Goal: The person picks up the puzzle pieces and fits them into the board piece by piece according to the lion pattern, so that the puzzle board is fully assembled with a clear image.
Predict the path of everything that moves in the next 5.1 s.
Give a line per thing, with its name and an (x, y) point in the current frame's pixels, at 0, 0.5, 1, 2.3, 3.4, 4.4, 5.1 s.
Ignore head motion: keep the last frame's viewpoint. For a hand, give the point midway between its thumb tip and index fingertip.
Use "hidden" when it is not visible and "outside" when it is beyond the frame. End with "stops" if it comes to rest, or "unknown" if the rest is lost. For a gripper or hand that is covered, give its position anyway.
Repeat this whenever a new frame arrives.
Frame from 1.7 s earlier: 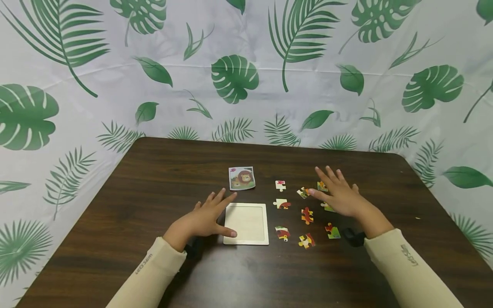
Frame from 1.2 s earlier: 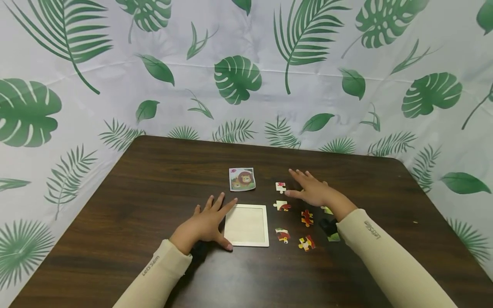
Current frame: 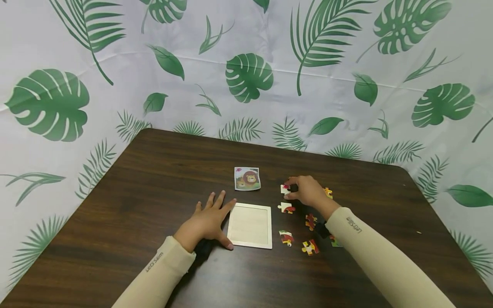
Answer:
white puzzle piece with pink mark: (285, 189) (284, 188) (269, 189) (242, 209) stops
right hand: (287, 191) (285, 190) (271, 192) (241, 211) (241, 212) (241, 224) (241, 223)

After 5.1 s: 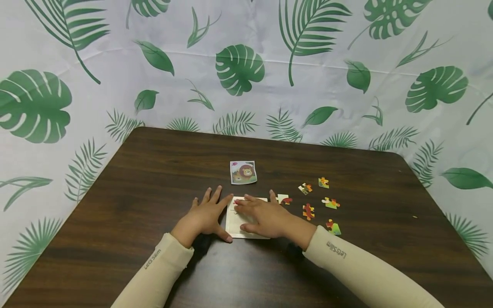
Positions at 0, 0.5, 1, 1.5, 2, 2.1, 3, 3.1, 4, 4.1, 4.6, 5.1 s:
white puzzle piece with red-brown patch: (284, 199) (284, 199) (284, 199) (284, 199) (284, 199) (284, 199) (283, 200) (283, 200) (247, 206) stops
right hand: (239, 217) (237, 215) (273, 184) (311, 181) (295, 190) (292, 192) (287, 201) (287, 201) (251, 208) stops

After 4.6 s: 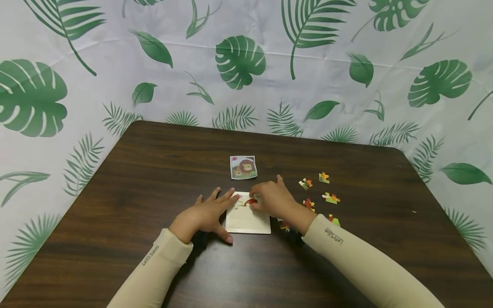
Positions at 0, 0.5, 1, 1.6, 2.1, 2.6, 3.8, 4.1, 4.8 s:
red, white and green corner puzzle piece: (283, 224) (283, 224) (283, 224) (283, 224) (283, 224) (283, 224) (279, 213) (266, 202) (259, 202)
right hand: (252, 202) (253, 201) (272, 194) (282, 189) (296, 189) (287, 218) (280, 215) (268, 204) (261, 202)

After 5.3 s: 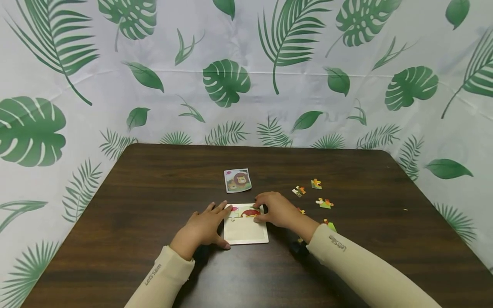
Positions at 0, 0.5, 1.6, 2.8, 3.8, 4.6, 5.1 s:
green, white and orange puzzle piece: (299, 191) (299, 191) (299, 191) (298, 192) (296, 192) (247, 214) (241, 217)
right hand: (256, 214) (256, 212) (271, 200) (299, 191) (296, 191) (246, 216) (237, 221)

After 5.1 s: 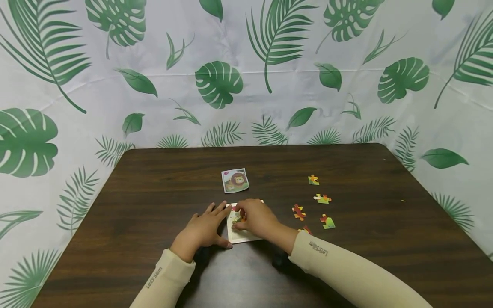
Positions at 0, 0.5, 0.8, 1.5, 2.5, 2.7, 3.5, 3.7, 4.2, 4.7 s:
right hand: (236, 221) (245, 220) (249, 233) (243, 232) (242, 233) (248, 224) (298, 210) (299, 212) (299, 213) (292, 207)

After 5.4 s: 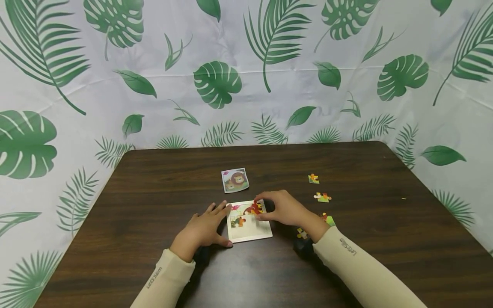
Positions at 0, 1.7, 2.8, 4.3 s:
red and orange puzzle piece: (257, 208) (248, 218) stops
right hand: (257, 209) (249, 220) (249, 223) (280, 206)

